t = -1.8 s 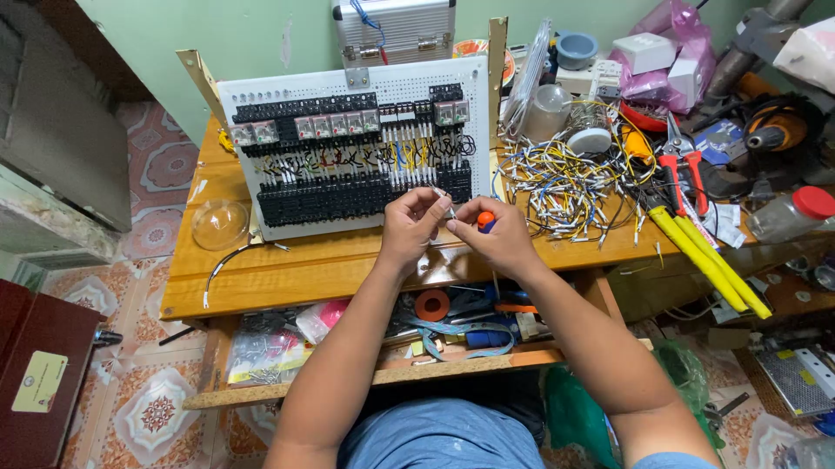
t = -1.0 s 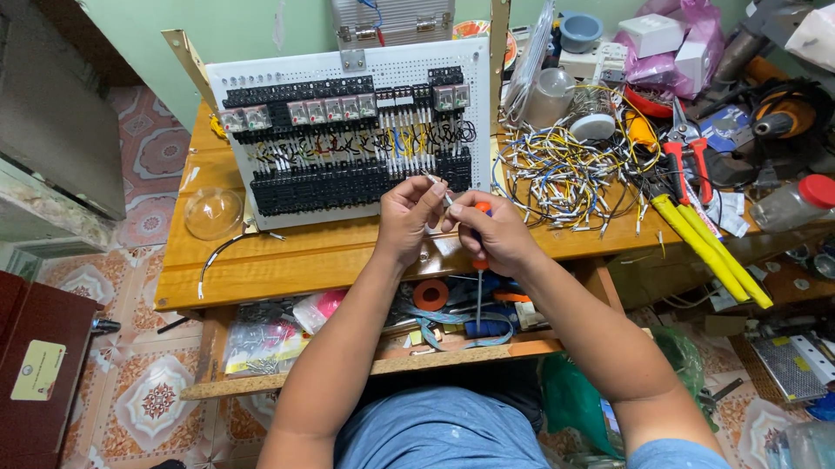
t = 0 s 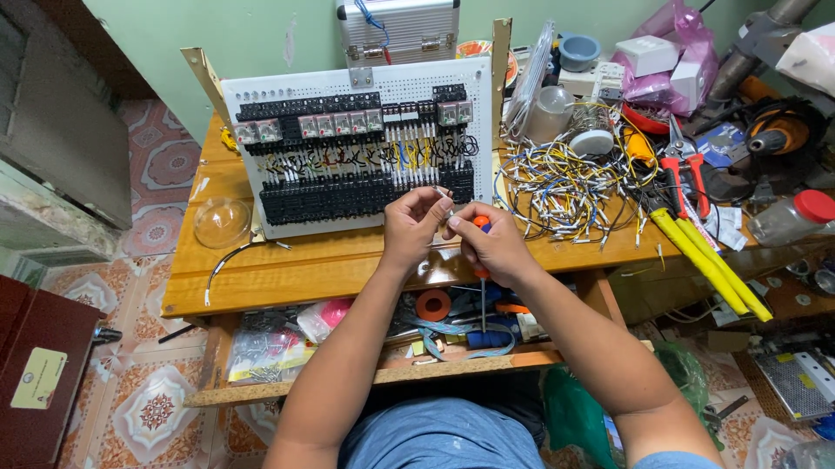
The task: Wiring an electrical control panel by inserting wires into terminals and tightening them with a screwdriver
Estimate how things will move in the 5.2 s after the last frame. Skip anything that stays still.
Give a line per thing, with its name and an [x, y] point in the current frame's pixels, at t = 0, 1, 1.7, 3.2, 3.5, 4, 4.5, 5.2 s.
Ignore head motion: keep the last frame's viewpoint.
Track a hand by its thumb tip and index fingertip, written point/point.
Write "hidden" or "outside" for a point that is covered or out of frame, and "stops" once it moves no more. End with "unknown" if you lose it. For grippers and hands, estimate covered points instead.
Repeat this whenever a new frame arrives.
orange and blue screwdriver: [481, 266] [490, 252] [509, 241] [510, 241] [503, 234] [503, 193] [495, 193] [472, 195]
short black wire with white ferrules: [446, 202] [455, 202] [431, 147] [447, 156] stops
left hand: [450, 199]/[448, 191] [459, 205]/[456, 202] [436, 145]/[433, 149] [452, 159]/[450, 156] stops
right hand: [449, 218]/[449, 222] [466, 207]/[467, 205] [494, 188]/[496, 177] [490, 200]/[492, 182] [502, 205]/[498, 185] [499, 202]/[516, 202] [489, 201]/[501, 204] [475, 200]/[477, 184]

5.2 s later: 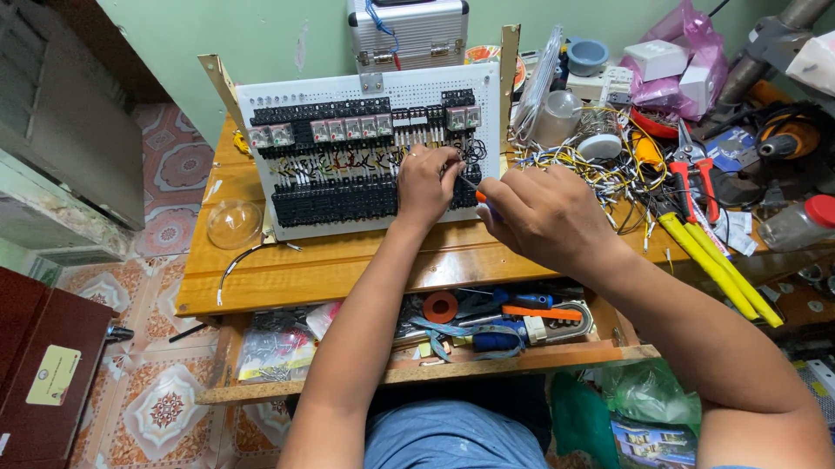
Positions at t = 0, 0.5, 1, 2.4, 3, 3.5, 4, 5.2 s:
orange and blue screwdriver: [483, 197] [482, 194] [483, 191] [478, 196] [531, 181] [546, 182] [544, 183] [540, 187]
right hand: [485, 202]/[487, 186] [492, 202]/[488, 185] [481, 202]/[489, 179] [481, 205]/[483, 190] [554, 156]/[562, 155] [571, 158]/[573, 164] [565, 160]/[568, 165] [556, 162]/[561, 167]

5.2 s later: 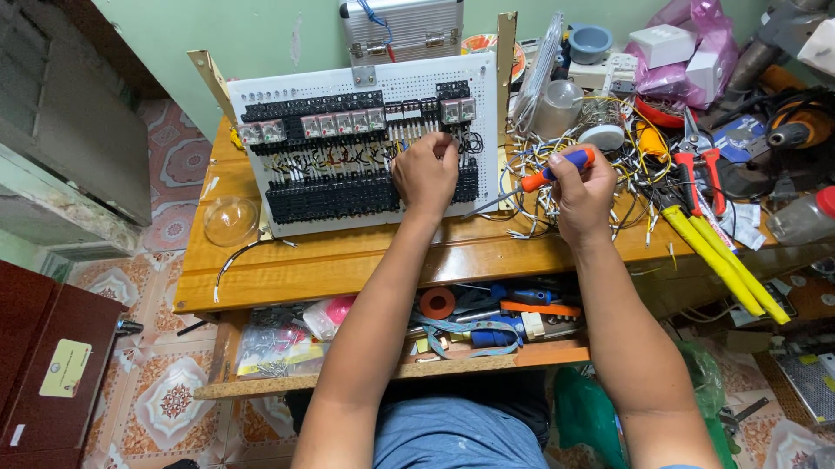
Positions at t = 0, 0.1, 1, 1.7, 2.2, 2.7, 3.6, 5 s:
orange and blue screwdriver: [536, 181] [535, 181] [533, 182] [533, 182] [533, 182] [551, 135] [498, 127] [465, 141]
right hand: [553, 155]/[559, 160] [551, 154]/[557, 160] [549, 155]/[555, 160] [552, 154]/[558, 159] [553, 154]/[559, 159] [579, 124]/[593, 113] [500, 128]/[520, 113] [467, 143]/[474, 136]

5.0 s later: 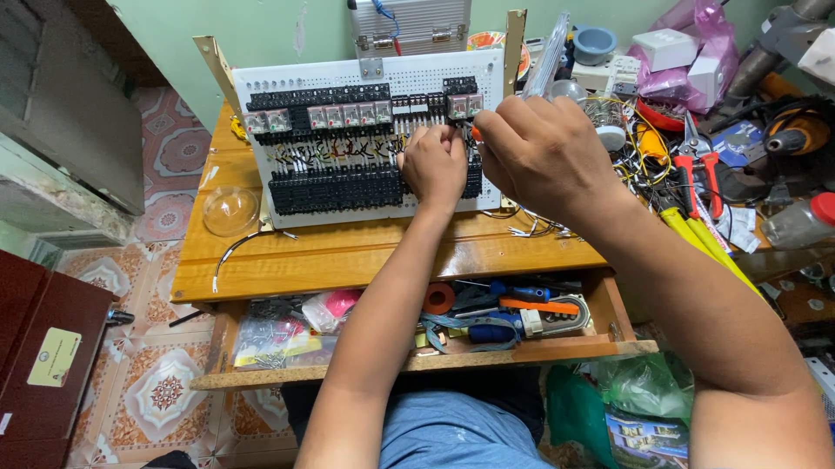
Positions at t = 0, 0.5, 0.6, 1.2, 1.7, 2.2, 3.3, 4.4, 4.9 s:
orange and blue screwdriver: [478, 133] [478, 131] [480, 131] [596, 99] [569, 157] [537, 192] [546, 191] [611, 123] [545, 194]
short black wire with white ferrules: hidden hidden hidden hidden hidden hidden hidden [543, 119] [485, 198]
left hand: [458, 133]/[456, 139] [458, 135]/[458, 139] [459, 136]/[457, 140] [458, 142]/[460, 146] [457, 160]/[460, 157] [467, 206]/[468, 201] [465, 206]/[464, 200] [464, 204]/[465, 198] [458, 199]/[482, 206]
right hand: [479, 135]/[487, 129] [484, 134]/[492, 125] [486, 134]/[492, 125] [611, 67]/[637, 67] [552, 170]/[554, 157] [533, 206]/[536, 203] [536, 207]/[535, 203] [579, 131]/[570, 115] [514, 196]/[502, 186]

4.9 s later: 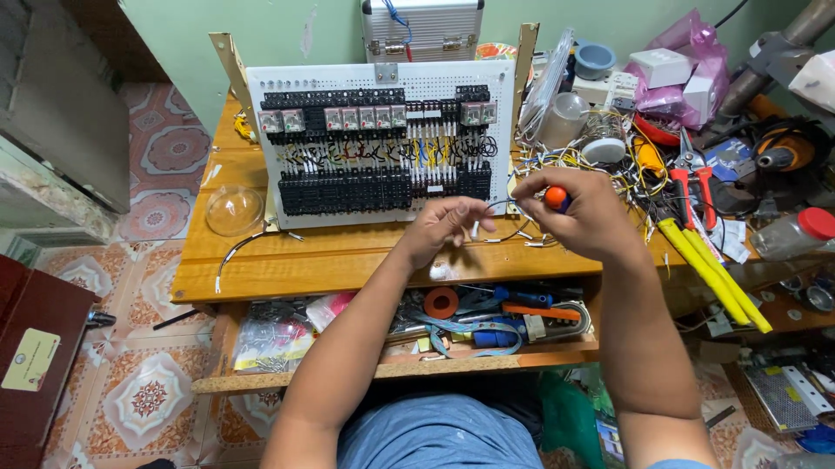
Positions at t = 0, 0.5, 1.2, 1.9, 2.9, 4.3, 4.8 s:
orange and blue screwdriver: [557, 201] [536, 209] [520, 225] [515, 237] [519, 242] [506, 253] [495, 228]
short black wire with white ferrules: [496, 203] [477, 193] [480, 207] [480, 201] [475, 195] [466, 201] [464, 200]
left hand: [468, 203]/[491, 212] [470, 216]/[482, 200] [478, 220]/[482, 205] [479, 212]/[478, 208] [471, 201]/[480, 202] [466, 191]/[467, 202] [469, 194]/[468, 202]
right hand: [526, 201]/[515, 192] [504, 200]/[504, 191] [483, 212]/[487, 202] [487, 194]/[490, 200] [484, 200]/[490, 202] [469, 208]/[470, 222] [471, 218]/[475, 223]

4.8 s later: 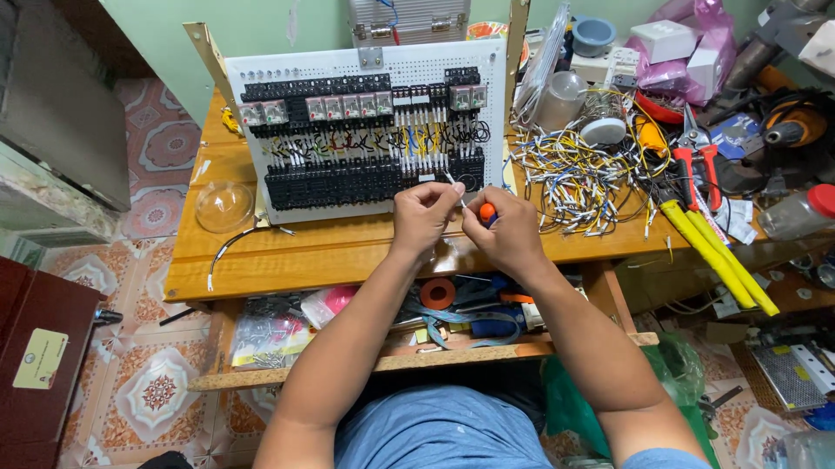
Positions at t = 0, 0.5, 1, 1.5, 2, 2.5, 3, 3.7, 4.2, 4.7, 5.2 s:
orange and blue screwdriver: [489, 219] [496, 215] [497, 214] [495, 212] [514, 205] [519, 203] [519, 203] [511, 211] [523, 203] [496, 184] [477, 186]
short black wire with white ferrules: [457, 190] [458, 188] [457, 189] [459, 187] [442, 122] [447, 137] stops
left hand: [462, 184]/[461, 192] [466, 191]/[462, 180] [465, 188]/[462, 178] [467, 189]/[462, 178] [442, 126]/[441, 116] [453, 144]/[449, 132] [452, 148]/[448, 137] stops
right hand: [464, 209]/[469, 213] [466, 204]/[466, 202] [465, 211]/[465, 212] [468, 206]/[469, 203] [484, 192]/[485, 193] [489, 188]/[491, 190] [488, 188]/[490, 191] [478, 199]/[482, 192] [507, 206]/[531, 195] [487, 190]/[507, 195] [474, 193]/[478, 188]

